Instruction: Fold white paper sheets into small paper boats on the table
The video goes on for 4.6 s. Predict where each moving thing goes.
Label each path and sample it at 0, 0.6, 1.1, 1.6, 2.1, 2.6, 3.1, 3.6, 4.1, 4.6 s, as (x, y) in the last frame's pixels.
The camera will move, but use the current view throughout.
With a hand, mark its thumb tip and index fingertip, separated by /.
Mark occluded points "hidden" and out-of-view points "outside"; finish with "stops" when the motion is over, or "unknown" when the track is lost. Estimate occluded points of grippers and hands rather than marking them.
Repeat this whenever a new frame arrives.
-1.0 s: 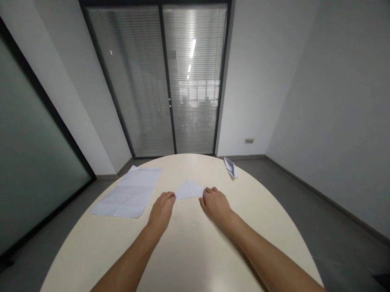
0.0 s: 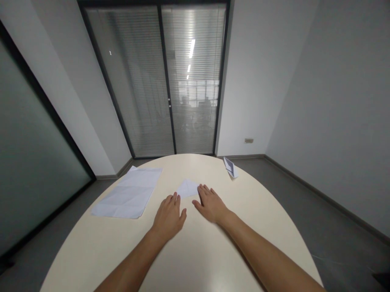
left hand: (184, 209)/(180, 197) (180, 207)/(180, 199) (175, 202)/(177, 200) (174, 201)/(176, 202) (174, 200)/(175, 200) (174, 199)/(175, 199) (173, 197)/(176, 196) (177, 200)/(180, 190) (178, 202)/(179, 185) (176, 205)/(183, 191)
right hand: (194, 201)/(198, 187) (195, 200)/(200, 187) (198, 196)/(199, 196) (198, 194)/(202, 195) (198, 195)/(201, 195) (205, 193)/(200, 190) (209, 193)/(197, 186) (205, 189)/(195, 177) (194, 197)/(186, 190) (194, 206)/(183, 197)

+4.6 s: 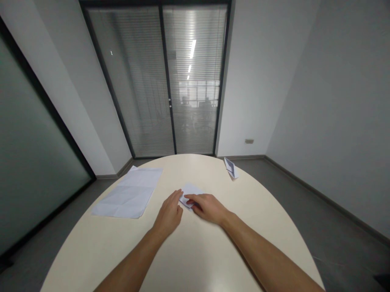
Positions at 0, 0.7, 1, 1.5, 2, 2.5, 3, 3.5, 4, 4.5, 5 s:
white folded paper sheet: (190, 195) (192, 202) (193, 204) (194, 204) (194, 205) (194, 205) (191, 200) stops
left hand: (177, 206)/(184, 192) (187, 207)/(189, 205) (187, 211)/(189, 207) (187, 212)/(190, 210) (187, 212)/(190, 210) (186, 212)/(189, 207) (185, 210)/(187, 203) (185, 208)/(187, 201) (186, 208)/(189, 203) (186, 208)/(189, 209) (184, 204)/(186, 206)
right hand: (195, 207)/(184, 198) (192, 214)/(189, 193) (191, 220)/(189, 194) (191, 214)/(190, 194) (193, 202)/(193, 190) (197, 207)/(197, 191) (199, 199)/(195, 197) (194, 215)/(189, 208) (193, 212)/(189, 208) (193, 206)/(191, 208) (194, 205)/(193, 206)

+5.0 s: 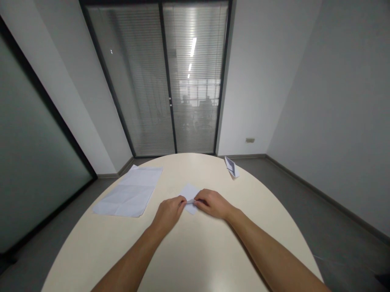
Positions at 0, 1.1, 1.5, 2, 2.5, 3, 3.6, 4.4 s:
left hand: (184, 202)/(187, 204) (181, 198)/(182, 197) (179, 198)/(181, 196) (180, 202)/(187, 194) (181, 205)/(190, 199) (182, 204)/(183, 194) (181, 203)/(183, 194) (182, 204)/(186, 197)
right hand: (195, 203)/(193, 204) (199, 198)/(193, 191) (199, 200)/(190, 192) (198, 200)/(190, 198) (197, 200)/(192, 198) (193, 211)/(187, 196) (194, 217)/(186, 199) (194, 215)/(186, 199)

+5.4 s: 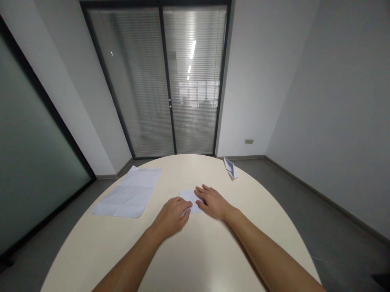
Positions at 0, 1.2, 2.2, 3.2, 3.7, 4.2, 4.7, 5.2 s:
left hand: (189, 210)/(193, 207) (185, 207)/(185, 200) (178, 203)/(181, 200) (175, 198)/(177, 196) (173, 202)/(179, 201) (174, 205)/(181, 205) (185, 205)/(185, 206) (185, 206)/(186, 202)
right hand: (198, 202)/(193, 192) (203, 198)/(194, 193) (202, 191)/(201, 193) (204, 190)/(201, 189) (206, 195)/(202, 196) (207, 199)/(199, 201) (193, 205)/(192, 199) (192, 209)/(191, 193)

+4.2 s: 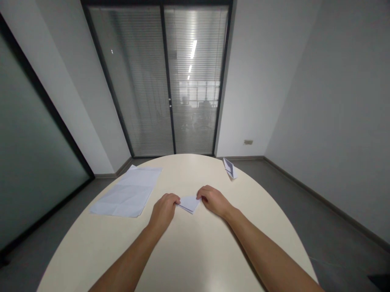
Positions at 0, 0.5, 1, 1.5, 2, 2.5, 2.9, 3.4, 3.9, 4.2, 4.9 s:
white folded paper sheet: (189, 204) (188, 203) (188, 202) (189, 201) (188, 199) (186, 199) (186, 199) (186, 199) (186, 196) (186, 196) (188, 201)
left hand: (172, 204)/(180, 204) (184, 204)/(184, 205) (183, 205)/(184, 201) (184, 206)/(190, 204) (189, 209)/(189, 200) (184, 205)/(185, 198) (180, 204)/(182, 197) (182, 204)/(182, 195) (182, 201)/(181, 189) (182, 200)/(181, 191) (177, 203)/(184, 199)
right hand: (206, 198)/(197, 200) (191, 204)/(191, 198) (191, 208)/(190, 192) (191, 206)/(188, 193) (190, 206)/(190, 194) (191, 206)/(190, 196) (191, 207)/(189, 198) (190, 207)/(190, 196) (190, 203)/(185, 191) (191, 202)/(183, 191) (190, 206)/(185, 195)

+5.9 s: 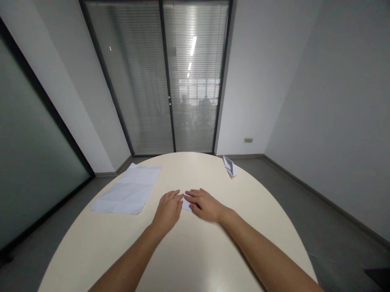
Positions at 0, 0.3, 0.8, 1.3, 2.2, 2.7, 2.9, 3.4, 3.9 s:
white folded paper sheet: (187, 202) (186, 201) (188, 202) (189, 201) (189, 202) (188, 201) (187, 201) (188, 194) (187, 193)
left hand: (180, 201)/(185, 196) (182, 202)/(184, 194) (183, 203)/(185, 197) (185, 205)/(188, 199) (189, 208)/(188, 203) (185, 205)/(186, 191) (181, 198)/(182, 189) (184, 196)/(187, 195) (182, 195)/(186, 194)
right hand: (191, 207)/(182, 197) (189, 206)/(183, 194) (189, 210)/(186, 193) (189, 210)/(188, 191) (192, 200)/(189, 193) (191, 203)/(189, 191) (189, 201)/(185, 189) (191, 194)/(187, 193) (190, 195)/(184, 193)

